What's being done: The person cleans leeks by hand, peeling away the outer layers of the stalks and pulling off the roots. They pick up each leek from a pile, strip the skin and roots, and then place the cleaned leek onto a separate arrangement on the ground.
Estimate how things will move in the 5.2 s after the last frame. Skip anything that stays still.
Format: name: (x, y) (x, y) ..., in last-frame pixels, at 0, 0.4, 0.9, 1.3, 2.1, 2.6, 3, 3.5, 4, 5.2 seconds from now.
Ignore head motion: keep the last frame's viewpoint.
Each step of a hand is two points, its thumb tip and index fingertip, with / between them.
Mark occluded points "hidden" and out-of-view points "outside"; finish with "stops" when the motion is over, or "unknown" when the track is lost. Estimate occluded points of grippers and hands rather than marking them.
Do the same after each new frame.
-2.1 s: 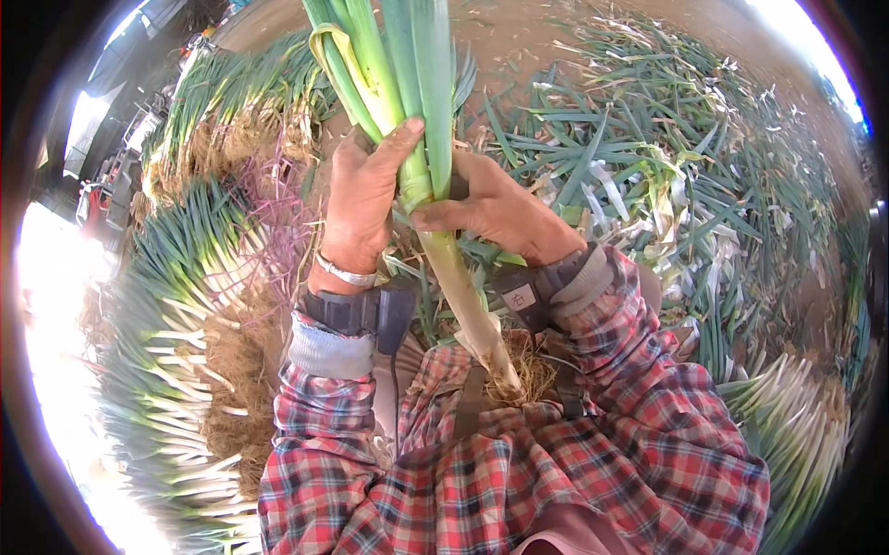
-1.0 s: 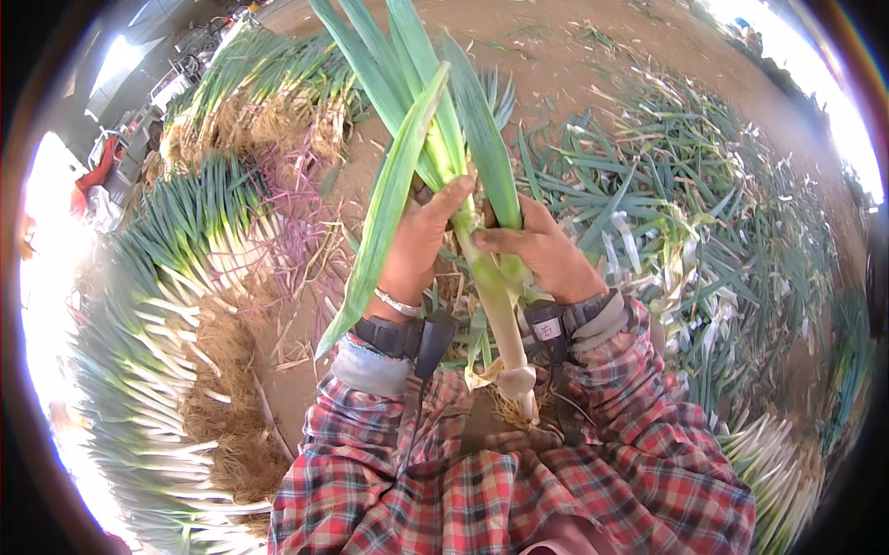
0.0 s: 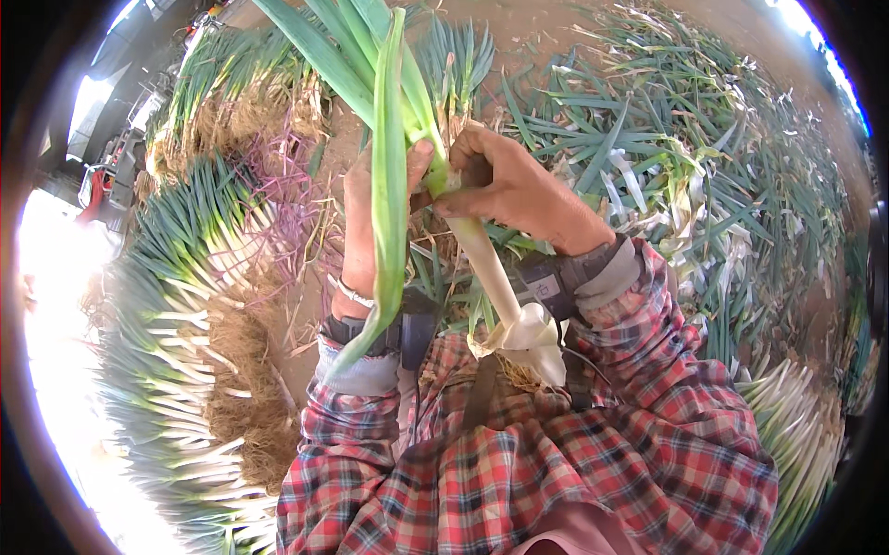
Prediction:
thick leek: (442, 180) (438, 182) (444, 181) (447, 174) (484, 168) (565, 169) (562, 183) (517, 204) (467, 203) (408, 216)
pale green leek leaf: (390, 187) (479, 173) (636, 62) hidden hidden hidden hidden hidden hidden hidden
left hand: (422, 141)/(422, 137) (425, 148)/(423, 150) (435, 150)/(435, 137) (424, 151)/(431, 143) (461, 186)/(465, 175) (478, 219)/(467, 225) (497, 242)/(485, 250) (451, 156)/(449, 124) (473, 132)/(460, 124) (354, 141)/(393, 132)
right hand: (438, 204)/(459, 175) (486, 259)/(484, 233) (560, 76)/(534, 93) (522, 222)/(518, 197) (493, 266)/(502, 224) (558, 228)/(541, 198) (561, 239)/(546, 205) (527, 268)/(523, 220) (508, 270)/(523, 263) (570, 227)/(550, 230)

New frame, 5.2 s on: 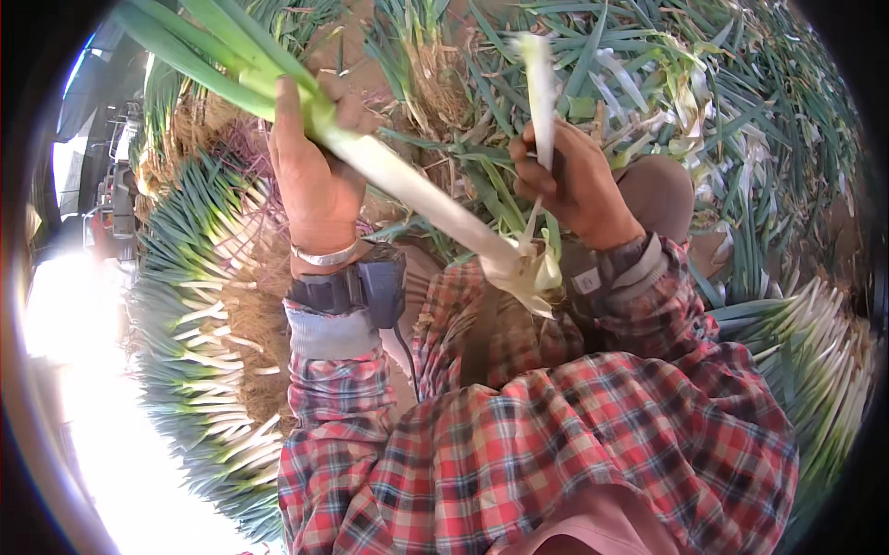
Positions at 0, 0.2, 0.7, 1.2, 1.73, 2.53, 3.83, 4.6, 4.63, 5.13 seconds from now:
thick leek: (354, 150) (292, 170) (270, 159) (304, 195) (302, 220) (238, 241) (217, 230) (247, 219) (248, 218) (235, 258)
left hand: (276, 91)/(319, 69) (201, 114)/(231, 111) (134, 118)/(189, 79) (213, 121)/(232, 117) (234, 159)/(240, 162) (204, 221)/(185, 218) (91, 241)/(107, 230) (136, 196)/(153, 202) (135, 196)/(153, 202) (112, 264)/(124, 272)
right hand: (552, 128)/(530, 136) (604, 135)/(603, 135) (406, 235)/(404, 202) (407, 274)/(412, 250) (452, 279)/(442, 247) (486, 274)/(463, 256) (477, 203)/(469, 188) (406, 239)/(412, 216) (406, 237)/(412, 216) (540, 209)/(529, 196)

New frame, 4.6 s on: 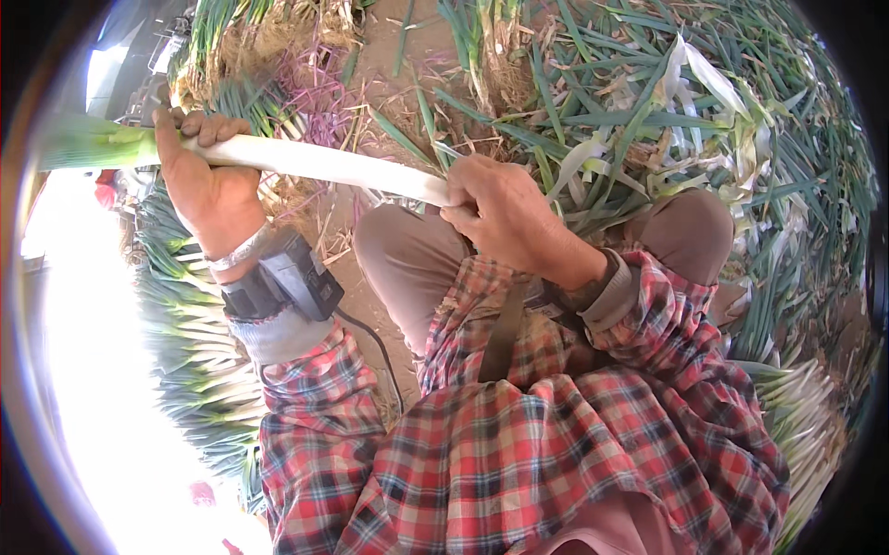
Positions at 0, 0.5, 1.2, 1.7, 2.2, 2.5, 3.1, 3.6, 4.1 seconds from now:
thick leek: (285, 157) (259, 195) (290, 214) (280, 227) (290, 231) (272, 198) (272, 206) (281, 217) (291, 233)
left hand: (159, 112)/(178, 122) (121, 184)/(133, 194) (103, 254)/(119, 176) (81, 284)/(116, 287) (55, 281)/(84, 265) (81, 208)/(107, 209) (120, 192)/(151, 135) (128, 184)/(138, 142) (85, 286)/(112, 297)
right hand: (453, 212)/(465, 192) (588, 215)/(581, 199) (494, 193)/(498, 178) (481, 203)/(468, 185) (498, 198)/(488, 199) (506, 198)/(498, 175) (547, 162)/(543, 141) (479, 223)/(481, 197) (586, 179)/(588, 163)

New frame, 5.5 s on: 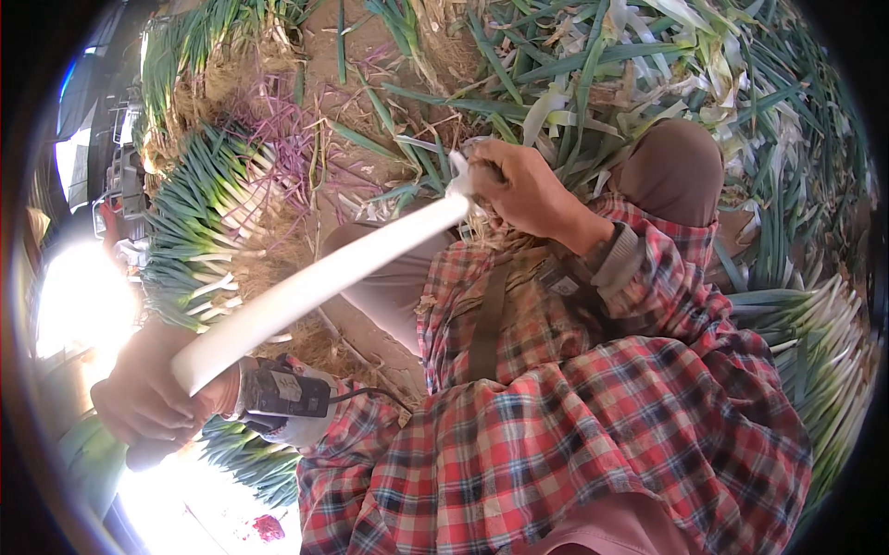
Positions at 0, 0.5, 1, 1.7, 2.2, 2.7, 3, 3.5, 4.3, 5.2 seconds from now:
thick leek: (264, 315) (200, 338) (246, 390) (344, 520) hidden hidden hidden hidden hidden hidden
slender leek: hidden hidden hidden hidden hidden (329, 42) (384, 41) (299, 43) (237, 93) (298, 81)
left hand: (131, 462)/(147, 442) (130, 390)/(138, 395) (207, 397)/(219, 398) (371, 529)/(376, 523) (310, 370)/(315, 367) (365, 151)/(393, 141) (334, 142)/(352, 135) (323, 123)/(339, 117) (362, 95)/(384, 78) (206, 83)/(247, 41)
right hand: (478, 180)/(484, 175) (475, 219)/(449, 205) (432, 187)/(416, 156) (360, 471)/(336, 467) (305, 368)/(281, 355) (450, 102)/(454, 96) (444, 86)/(451, 83) (400, 136)/(401, 124) (383, 132)/(376, 96) (365, 105)/(352, 68)

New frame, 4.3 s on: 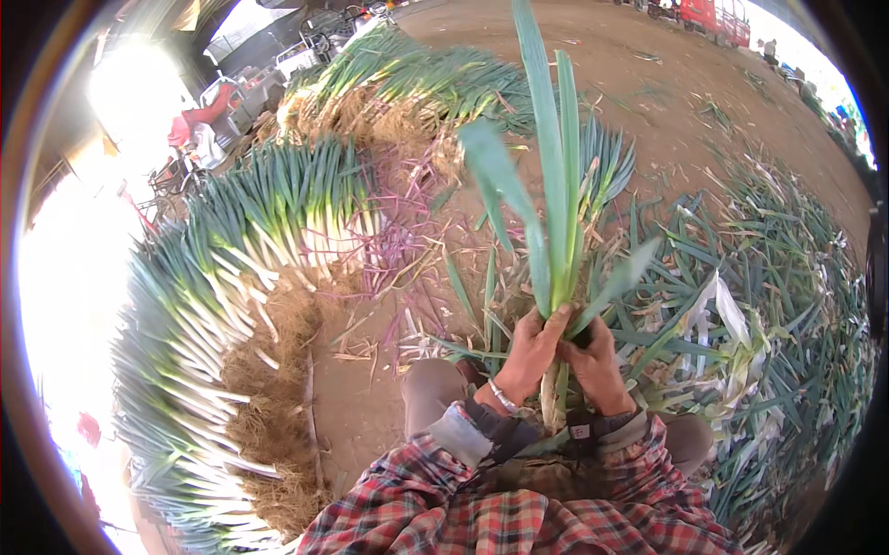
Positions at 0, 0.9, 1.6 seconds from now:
slender leek: (561, 271) (576, 290) (578, 300)
left hand: (563, 307)/(573, 302) (540, 229)/(575, 235) (576, 269)/(586, 257)
right hand: (555, 338)/(561, 309) (587, 333)/(595, 305) (557, 320)/(571, 300)

